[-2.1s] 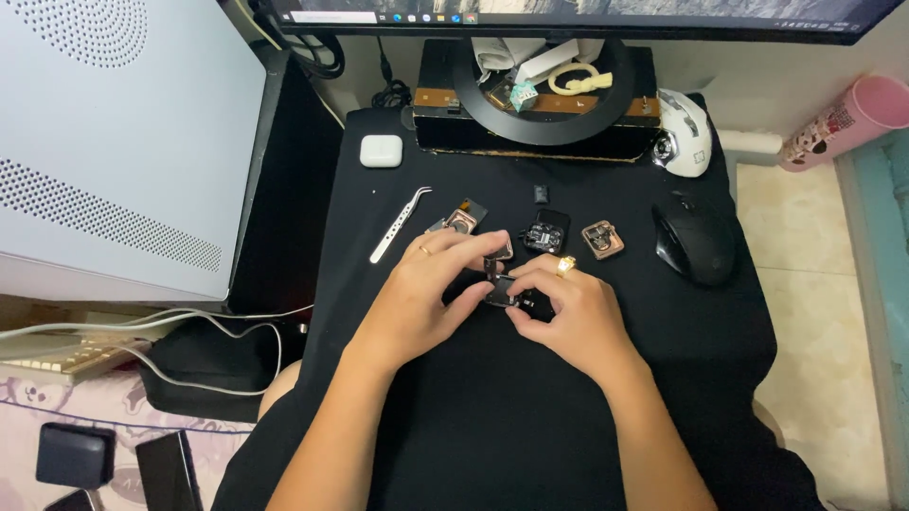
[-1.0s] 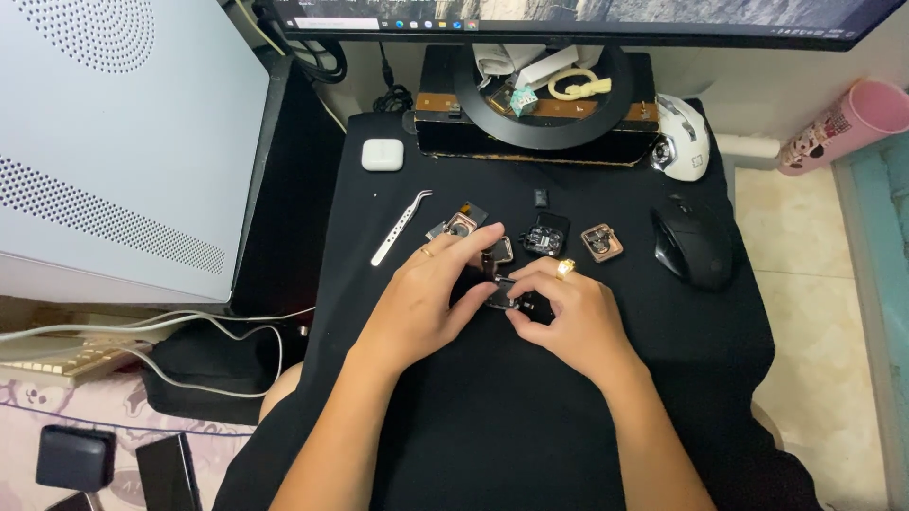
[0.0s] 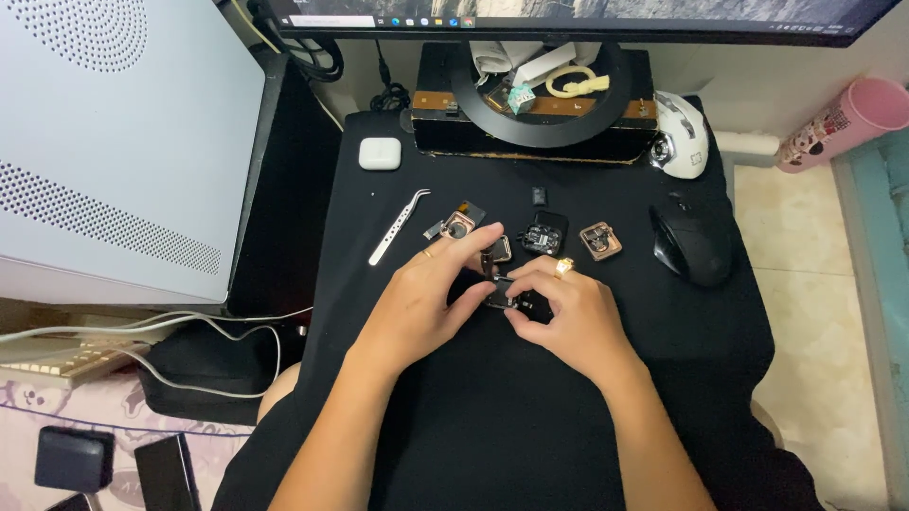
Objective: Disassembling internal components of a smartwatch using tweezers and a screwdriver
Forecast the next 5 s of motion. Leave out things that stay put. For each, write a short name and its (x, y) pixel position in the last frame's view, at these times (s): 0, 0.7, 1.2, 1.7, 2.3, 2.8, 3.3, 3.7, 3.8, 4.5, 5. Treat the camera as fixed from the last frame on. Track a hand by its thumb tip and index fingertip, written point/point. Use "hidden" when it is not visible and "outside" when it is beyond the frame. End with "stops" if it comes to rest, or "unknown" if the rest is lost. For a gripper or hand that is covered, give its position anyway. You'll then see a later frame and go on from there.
black precision screwdriver: (487, 261) (487, 261) (484, 264) (487, 265) (465, 246) (395, 222) (387, 221) (387, 218) (390, 233) (462, 300) (453, 297)
rose gold smartwatch case: (599, 240) (599, 240) (599, 240) (599, 240) (599, 240) (599, 240) (585, 257) (564, 283) (558, 286) (540, 292) (537, 293)
small silver rectangular watch component: hidden hidden hidden hidden hidden hidden hidden (550, 282) (544, 285) (530, 288) (527, 288)
left hand: (486, 287)/(497, 230) (484, 284)/(495, 227) (488, 284)/(492, 225) (489, 281)/(500, 230) (480, 271)/(462, 206) (411, 236)/(402, 209) (398, 231)/(392, 212) (403, 230)/(392, 208) (414, 241)/(398, 220) (493, 310)/(474, 289) (485, 305)/(463, 284)
right hand: (513, 309)/(510, 295) (514, 310)/(510, 297) (515, 310)/(510, 297) (514, 310)/(510, 297) (513, 310)/(510, 296) (585, 263)/(620, 218) (582, 274)/(616, 236) (562, 296)/(594, 275) (554, 300)/(582, 280) (532, 308)/(570, 300) (526, 309)/(562, 302)

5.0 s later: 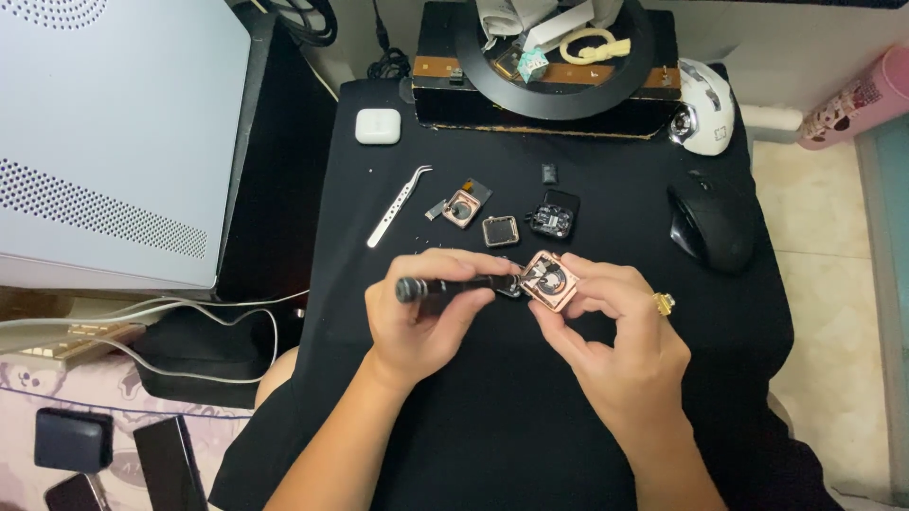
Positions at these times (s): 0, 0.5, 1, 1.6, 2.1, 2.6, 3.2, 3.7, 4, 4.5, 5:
black precision screwdriver: (457, 285) (443, 282) (426, 258) (419, 250) (390, 214) (453, 311) (457, 266) (475, 276) (447, 264) (362, 233) (368, 223)
rose gold smartwatch case: (548, 281) (550, 283) (547, 278) (532, 284) (573, 253) (561, 263) (527, 288) (520, 296) (519, 292) (611, 226) (606, 218)
small silver rectangular watch component: (535, 274) (534, 279) (522, 269) (504, 266) (456, 340) (459, 338) (484, 295) (499, 300) (517, 296) hidden hidden
left hand: (492, 294)/(468, 272) (472, 288)/(450, 269) (443, 267)/(425, 245) (430, 260)/(414, 237) (410, 229)/(410, 226) (449, 355)/(440, 333) (481, 309)/(460, 296) (498, 311)/(460, 306) (483, 286)/(466, 275) (361, 212)/(375, 203) (389, 214)/(377, 192)
right hand: (535, 297)/(575, 291) (532, 300)/(576, 300) (535, 294)/(580, 285) (520, 306)/(568, 291) (560, 267)/(607, 250) (551, 281)/(592, 255) (524, 308)/(558, 281) (518, 316)/(547, 290) (516, 314)/(547, 287) (601, 239)/(640, 221) (573, 239)/(594, 204)

